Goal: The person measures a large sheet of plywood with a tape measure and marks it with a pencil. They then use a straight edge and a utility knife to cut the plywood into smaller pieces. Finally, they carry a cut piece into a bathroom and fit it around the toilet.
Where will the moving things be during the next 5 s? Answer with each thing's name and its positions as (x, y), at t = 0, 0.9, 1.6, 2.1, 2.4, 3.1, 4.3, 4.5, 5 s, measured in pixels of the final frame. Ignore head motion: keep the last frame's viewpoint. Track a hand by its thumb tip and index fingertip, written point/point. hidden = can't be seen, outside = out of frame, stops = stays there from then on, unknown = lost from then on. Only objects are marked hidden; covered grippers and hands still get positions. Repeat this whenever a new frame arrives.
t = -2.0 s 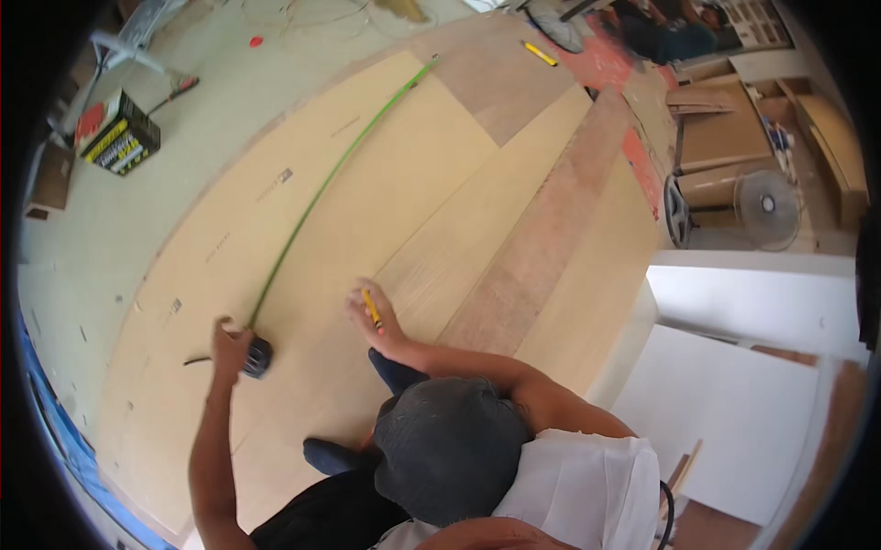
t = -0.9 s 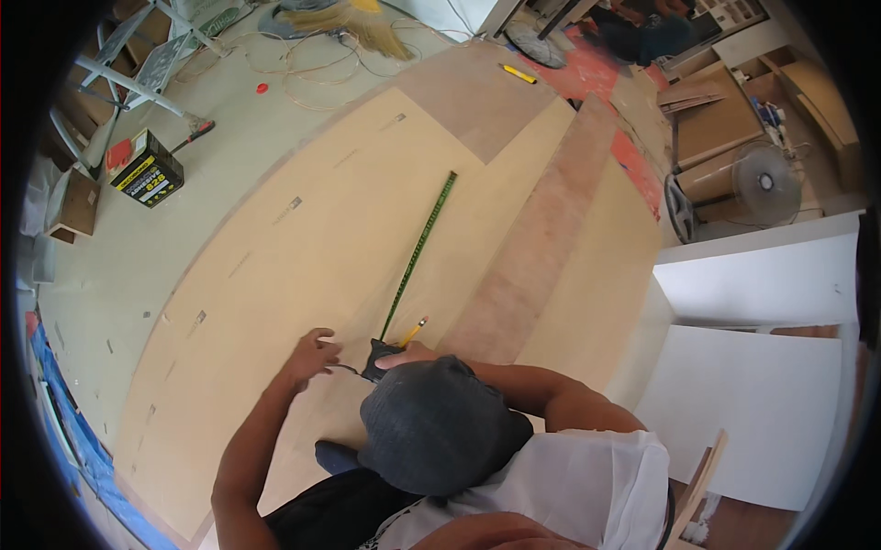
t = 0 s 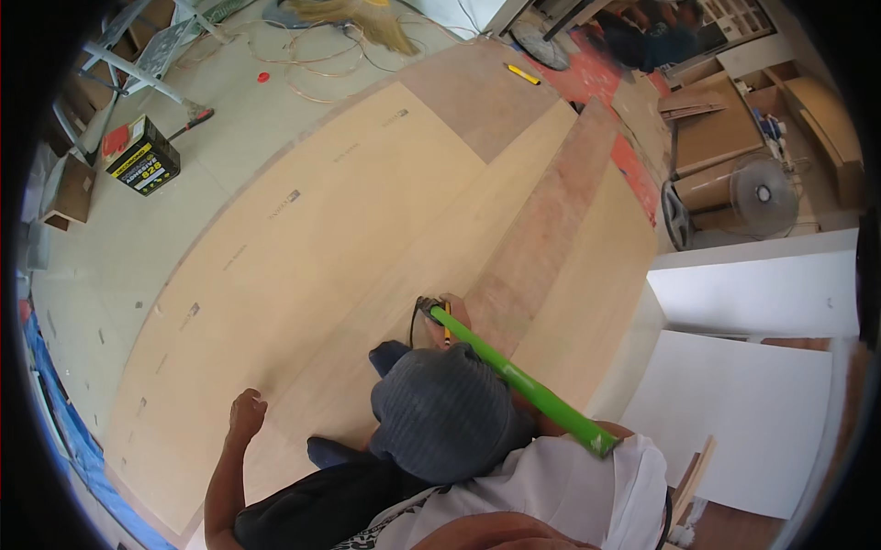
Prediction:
black tape measure with green blade: (432, 311) (345, 334) (356, 367) (363, 369) (354, 368) (352, 368) (349, 373) (353, 370) (349, 379)
yellow pencil: (447, 322) (337, 342) (353, 363) (372, 341) (331, 227) hidden (298, 174) (306, 267) (348, 368)
left hand: (262, 404)/(257, 397) (309, 324)/(306, 325) (312, 371)/(307, 388) (300, 346)/(309, 354) (294, 355)/(305, 362) (293, 353)/(301, 359) (286, 356)/(291, 357) stops
right hand: (431, 318)/(445, 296) (350, 342)/(341, 325) (359, 374)/(351, 355) (351, 346)/(354, 332) (299, 208)/(300, 198) (230, 49)/(238, 36) (270, 147)/(277, 152) (292, 262)/(294, 259) (348, 386)/(343, 359)

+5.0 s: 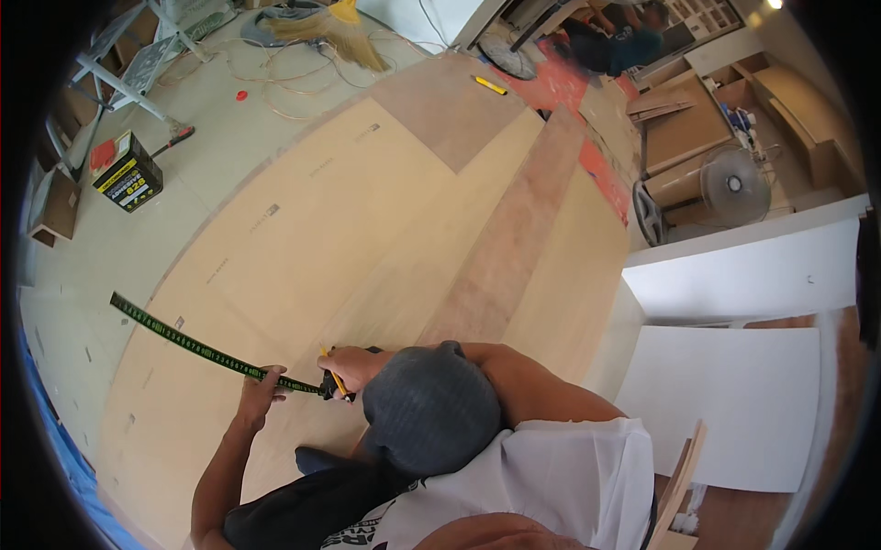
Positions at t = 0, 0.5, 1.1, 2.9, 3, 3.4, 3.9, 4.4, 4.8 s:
black tape measure with green blade: (337, 386) (346, 398) (337, 398) (517, 343) stops
yellow pencil: (336, 377) hidden hidden (497, 328) (493, 325) (446, 316) stops
left hand: (277, 368)/(284, 373) (274, 357)/(284, 362) (284, 363)/(293, 368) (255, 395)/(251, 388) (256, 395)/(252, 388) (255, 396)/(251, 389) (261, 392)/(257, 385) (259, 398)/(255, 391) (252, 401)/(248, 395)
right hand: (337, 395)/(331, 369) (329, 393)/(328, 383) (327, 384)/(326, 392) (500, 328)/(511, 314) (496, 325)/(507, 311) (441, 319)/(451, 299) stops

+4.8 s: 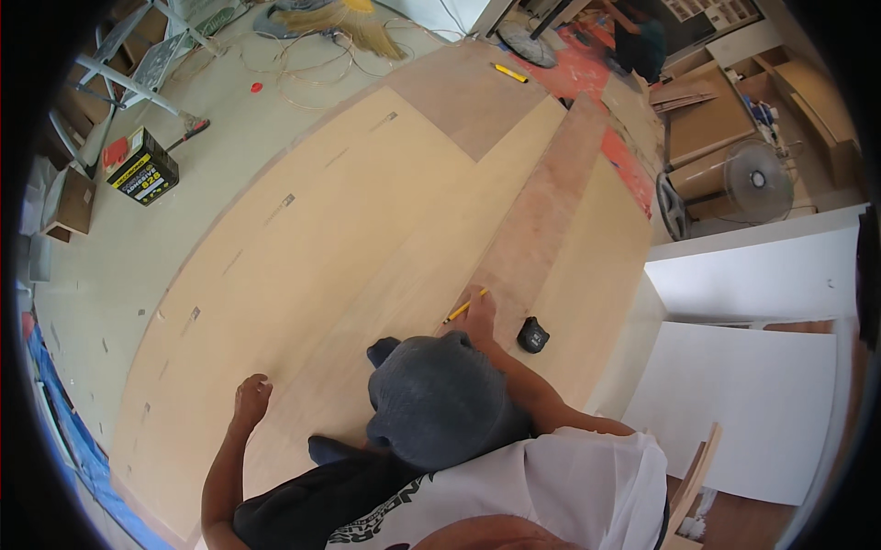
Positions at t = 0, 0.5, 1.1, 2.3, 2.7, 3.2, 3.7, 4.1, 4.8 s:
yellow pencil: (465, 305) (481, 296) stops
left hand: (270, 385)/(266, 379) (267, 385)/(264, 381) (265, 402)/(266, 401) (262, 401)/(261, 400) stops
right hand: (465, 308)/(474, 286) (485, 304)/(491, 290) (408, 334)/(408, 330) (478, 331)/(481, 329) (478, 334)/(481, 332) (378, 368)/(379, 364) (374, 369)/(375, 365) (370, 372)/(373, 369) (501, 55)/(501, 50)

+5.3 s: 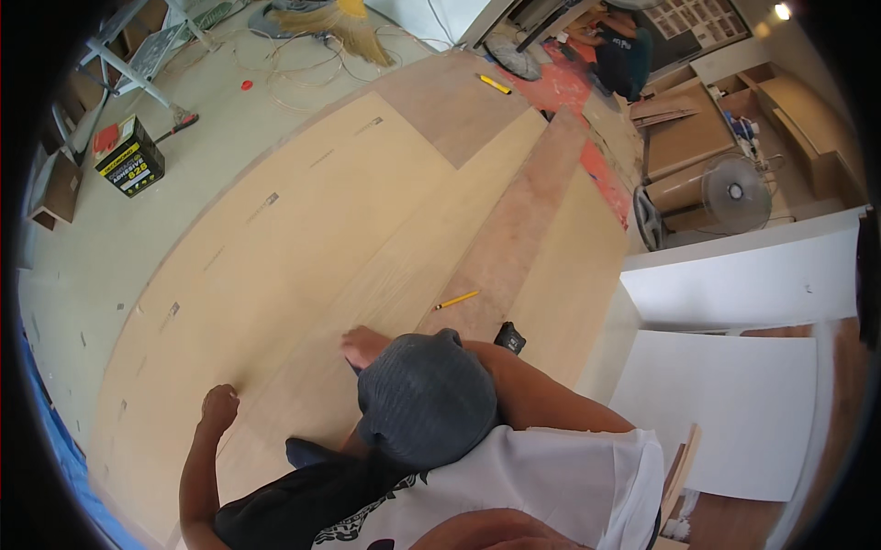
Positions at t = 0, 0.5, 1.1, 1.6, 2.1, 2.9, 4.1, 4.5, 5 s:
long thin pale plywood sheet: (260, 276) (260, 276) (260, 276) (260, 276) (260, 276) (260, 276) (258, 271) (245, 292) (248, 322)
left hand: (231, 399)/(231, 398) (227, 393)/(227, 390) (228, 400)/(227, 397) (229, 401)/(228, 397) (229, 401)/(228, 397) (226, 397)/(217, 375) (239, 402)/(220, 366) stops
right hand: (341, 344)/(341, 342) (338, 366)/(333, 362) (336, 369)/(336, 368) (336, 369)/(336, 368) (334, 368)/(335, 368) (351, 301)/(355, 287) (327, 311)/(337, 273) (327, 296)/(326, 256) (340, 286)/(324, 254)

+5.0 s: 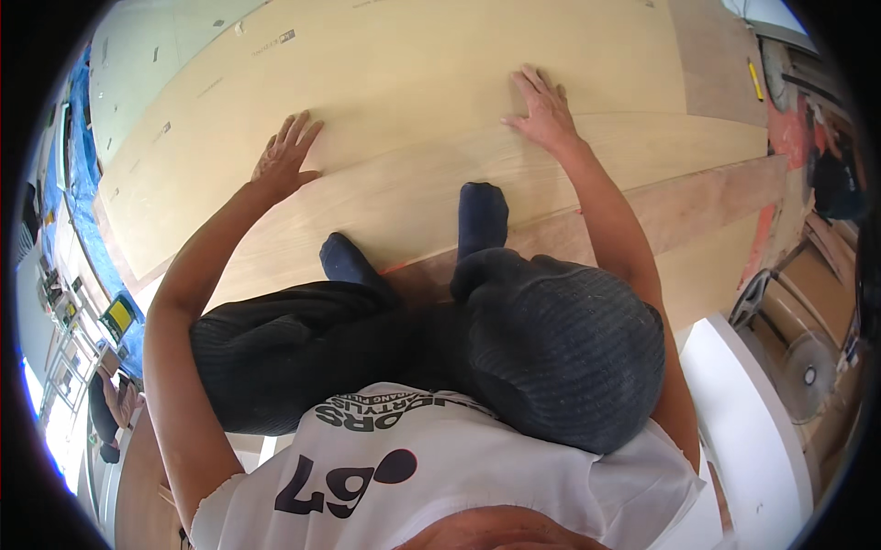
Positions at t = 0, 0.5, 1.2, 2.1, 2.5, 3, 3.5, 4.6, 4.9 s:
long thin pale plywood sheet: (383, 89) (421, 31) (381, 60) (381, 60) (381, 60) (381, 60) (381, 60) (329, 95) (306, 104)
left hand: (313, 174)/(320, 120) (312, 169)/(315, 115) (322, 167)/(325, 112) (315, 163)/(319, 118) (264, 183)/(252, 165) (235, 196)/(257, 197) (237, 193)/(258, 200) (250, 189)/(263, 185) (232, 188)/(242, 175)
right hand: (509, 116)/(517, 75) (515, 60)/(517, 48) unknown

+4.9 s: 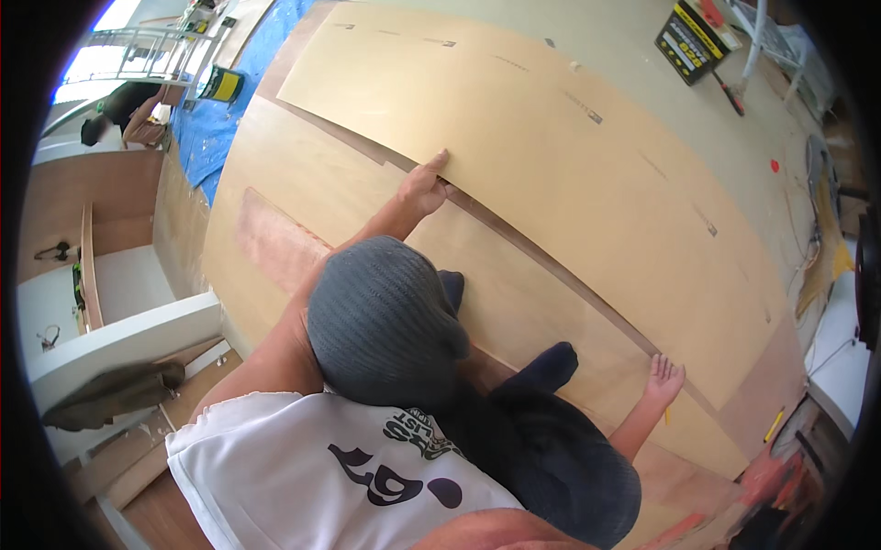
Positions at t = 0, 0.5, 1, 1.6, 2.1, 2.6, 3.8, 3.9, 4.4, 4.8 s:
long thin pale plywood sheet: (557, 179) (558, 185) (571, 190) (437, 90) (313, 134) (358, 178) (350, 190) (342, 198) (346, 193) (374, 118)
left hand: (444, 148)/(456, 149) (441, 152)/(456, 151) (414, 104)/(425, 98) (169, 208)/(167, 193) (275, 362)/(284, 353) (311, 331)/(318, 322) (338, 298)/(347, 305) (346, 301)/(354, 301) (349, 295)/(357, 297) (330, 278)/(340, 279)
right hand: (682, 362)/(670, 368) (681, 342)/(675, 332) (722, 383)/(723, 371) (791, 188)/(791, 160) (454, 81)/(456, 80) (548, 222)/(547, 216) (582, 229)/(589, 223) (590, 229)/(599, 224) (584, 229)/(594, 224) (600, 278)/(602, 254)

